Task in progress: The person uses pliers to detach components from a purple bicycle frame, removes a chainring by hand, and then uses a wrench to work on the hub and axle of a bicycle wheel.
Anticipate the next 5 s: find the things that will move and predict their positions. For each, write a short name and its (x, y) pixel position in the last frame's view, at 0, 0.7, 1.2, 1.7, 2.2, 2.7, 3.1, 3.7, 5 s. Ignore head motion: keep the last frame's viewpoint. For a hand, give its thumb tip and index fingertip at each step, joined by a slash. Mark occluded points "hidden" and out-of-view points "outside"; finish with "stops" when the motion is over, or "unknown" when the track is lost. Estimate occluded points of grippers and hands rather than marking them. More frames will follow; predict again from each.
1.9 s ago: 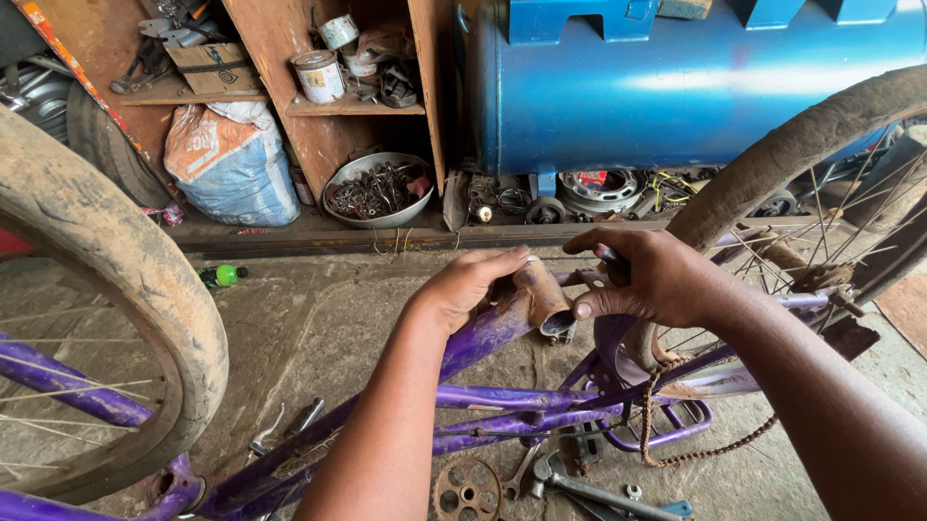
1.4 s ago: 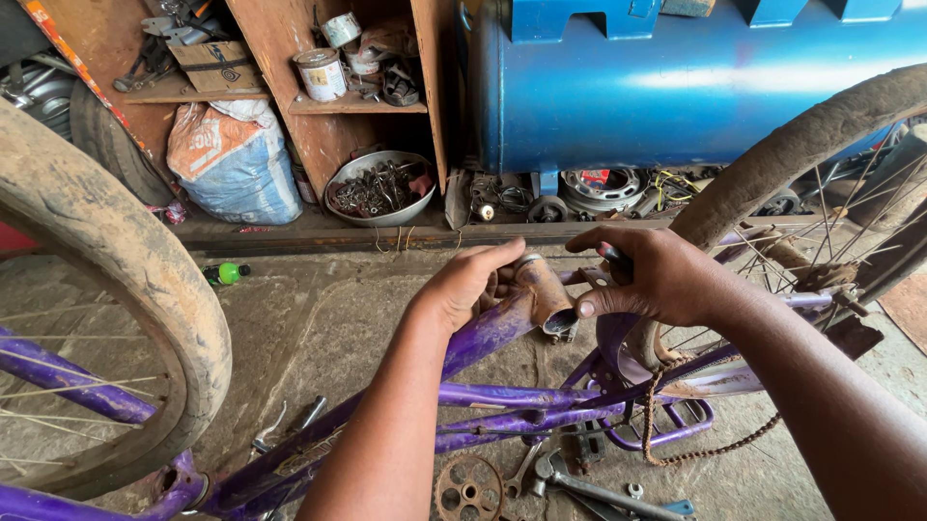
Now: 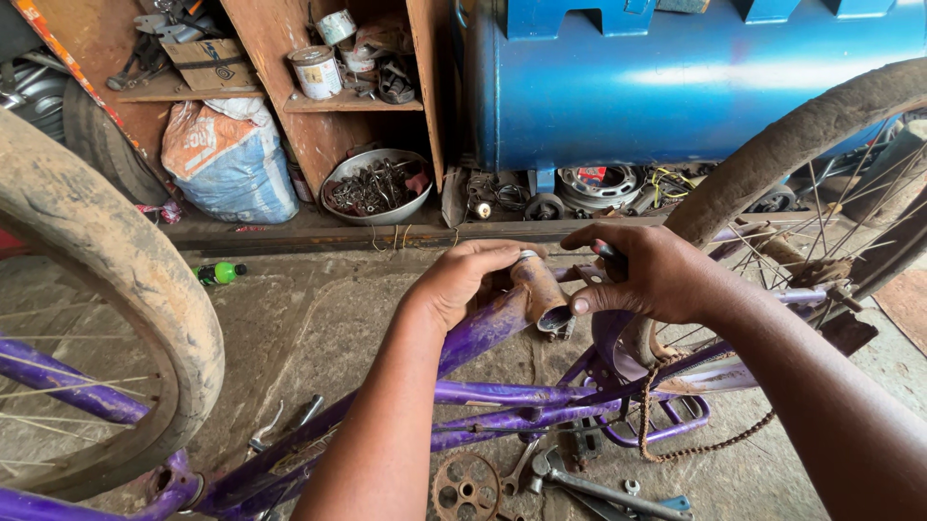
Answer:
red-handled pliers: (610, 258) (607, 259) (610, 257) (610, 256) (614, 255) (642, 254) hidden outside hidden
silver threaded bearing ring: (526, 255) (528, 254) (526, 254) (525, 254) (523, 254) (500, 218) (353, 302) outside hidden
left hand: (519, 247)/(535, 254) (520, 244)/(534, 262) (523, 239)/(533, 262) (518, 246)/(536, 252) (512, 247)/(530, 252) (478, 211)/(507, 204) (320, 291)/(377, 284) outside (225, 460)/(172, 423)
right hand: (567, 314)/(566, 237) (568, 313)/(567, 236) (572, 312)/(567, 237) (573, 313)/(567, 239) (573, 316)/(566, 236) (585, 267)/(580, 238) (375, 295)/(358, 258) outside (791, 513)/(513, 384)

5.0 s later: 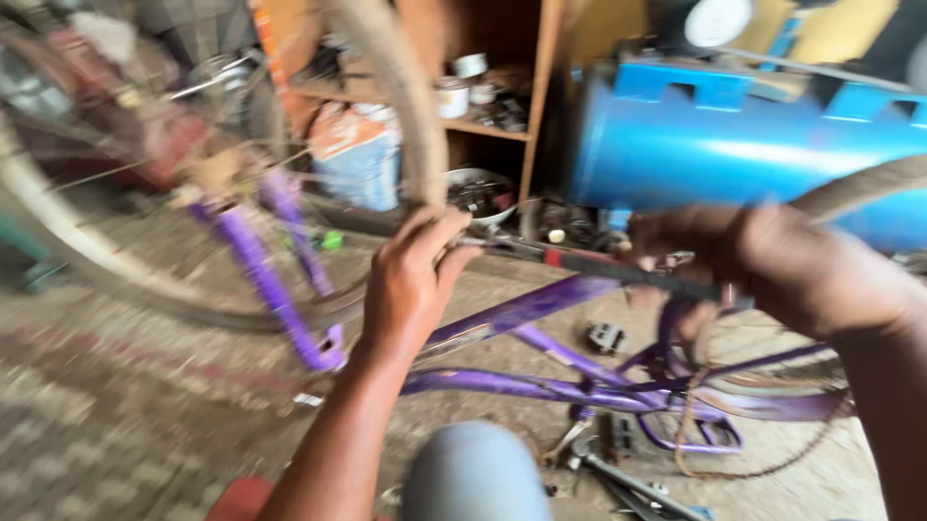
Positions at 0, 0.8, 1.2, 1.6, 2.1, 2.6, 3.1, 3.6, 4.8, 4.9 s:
red-handled pliers: (601, 266) (628, 433) (633, 439) (654, 467) stops
rusty chainring with crank: (506, 451) (506, 451) (506, 451) (513, 463) (528, 453) (652, 335) (489, 277) outside hidden hidden
left hand: (477, 247)/(466, 217) (650, 297)/(627, 232) (638, 287)/(628, 226) (640, 278)/(628, 225) (634, 287)/(619, 231) (652, 268)/(641, 234) (483, 263)/(482, 242) outside (136, 471)/(146, 464) (184, 405)/(195, 398)
right hand: (761, 197)/(638, 225) (627, 474)/(623, 449) (634, 466)/(634, 451) (546, 485)/(556, 457) (551, 429)/(552, 421) (705, 294)/(687, 282) (542, 219)/(545, 178) (159, 512)/(157, 469) (220, 422)/(217, 338) (292, 358)/(294, 289)

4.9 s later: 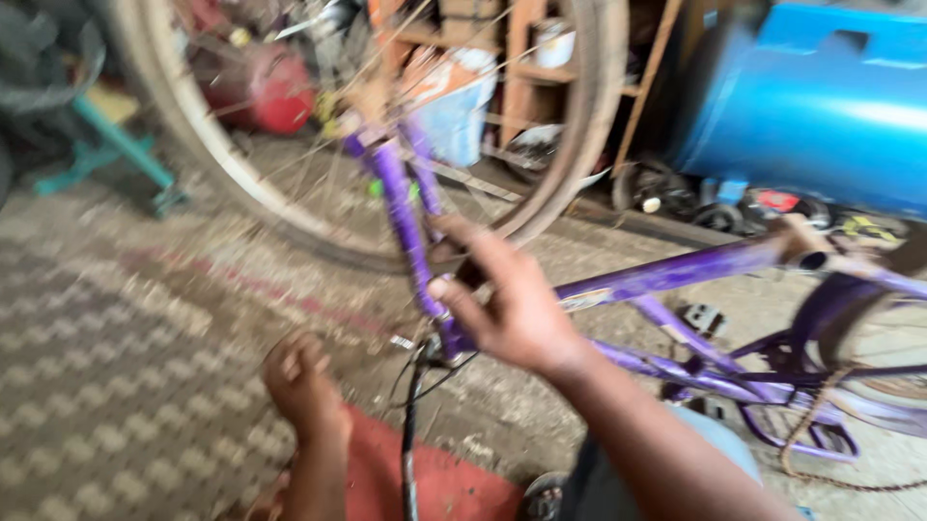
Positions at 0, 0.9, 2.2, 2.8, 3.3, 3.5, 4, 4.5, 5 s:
red-handled pliers: (735, 443) (735, 443) (684, 363) (734, 356) (734, 356) (734, 356) (734, 356) (734, 356) hidden
long silver ring spanner: outside outside outside outside outside outside outside outside (652, 131)
metal-handled hammer: (737, 445) (737, 445) (645, 462) (638, 423) (638, 423) (638, 423) (638, 423) (638, 423) hidden
left hand: (301, 327)/(308, 322) (819, 232)/(813, 193) (818, 239)/(807, 210) (853, 220)/(833, 207) outside outside outside (865, 203)/(850, 175) (422, 206)/(403, 197)
right hand: (432, 288)/(437, 220) outside (634, 396)/(643, 390) (786, 457)/(795, 457) outside outside outside outside (587, 132)/(580, 124)

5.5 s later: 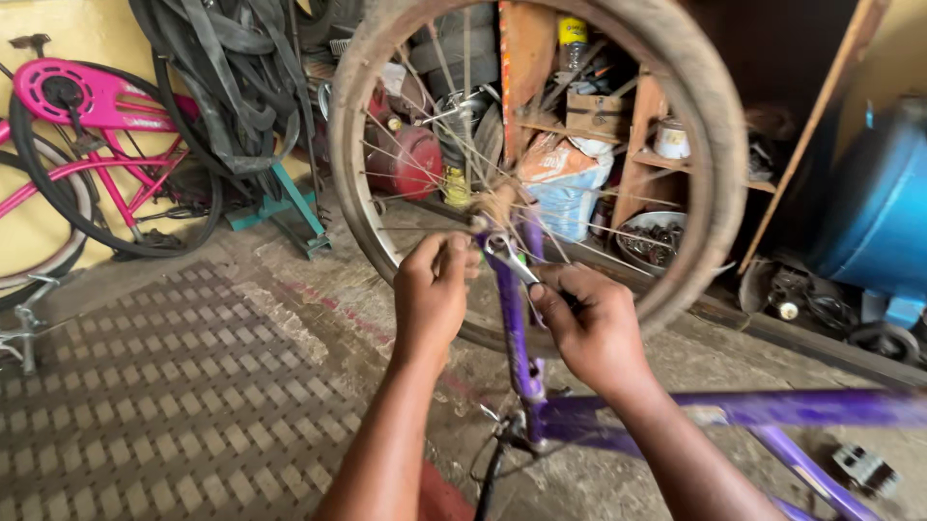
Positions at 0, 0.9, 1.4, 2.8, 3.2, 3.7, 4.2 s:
long silver ring spanner: (524, 274) (478, 249) (521, 294) (467, 292) (493, 269) (458, 138) (453, 267)
left hand: (460, 242)/(468, 243) (473, 227)/(477, 222) (474, 235)/(494, 235) (472, 264)/(472, 259) (482, 240)/(485, 251) (458, 237)/(454, 233) (326, 250)/(331, 249)
right hand: (536, 289)/(535, 283) (512, 276)/(524, 263) (550, 291)/(551, 333) (489, 370)/(488, 353) (632, 332)/(585, 341) (441, 46)/(449, 16) (432, 342)/(436, 335)

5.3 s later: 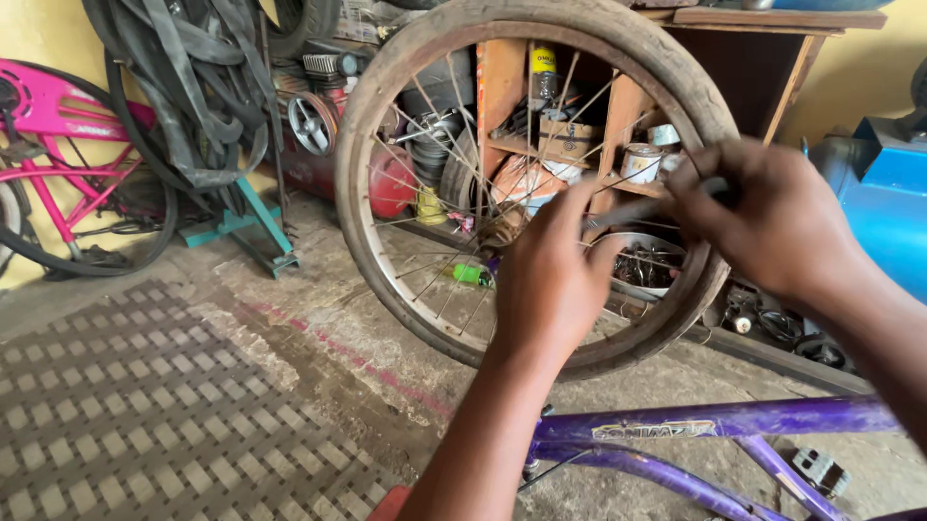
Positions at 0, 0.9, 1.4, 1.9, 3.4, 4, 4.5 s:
long silver ring spanner: (637, 213) (418, 298) (548, 331) hidden (576, 229) (430, 266) (515, 336)
muddy bicycle front wheel: (529, 195) (522, 216) (521, 215) (532, 211) (530, 198) (523, 211) (526, 208)
left hand: (616, 238)/(590, 186) (409, 334)/(401, 319) (580, 354)/(524, 308) (599, 161)/(574, 160) (603, 225)/(583, 216) (429, 274)/(411, 256) (518, 320)/(480, 287)
right hand: (670, 201)/(677, 197) (698, 268)/(718, 218) (694, 270)/(713, 223) (694, 273)/(712, 224) (693, 278)/(710, 231) stops

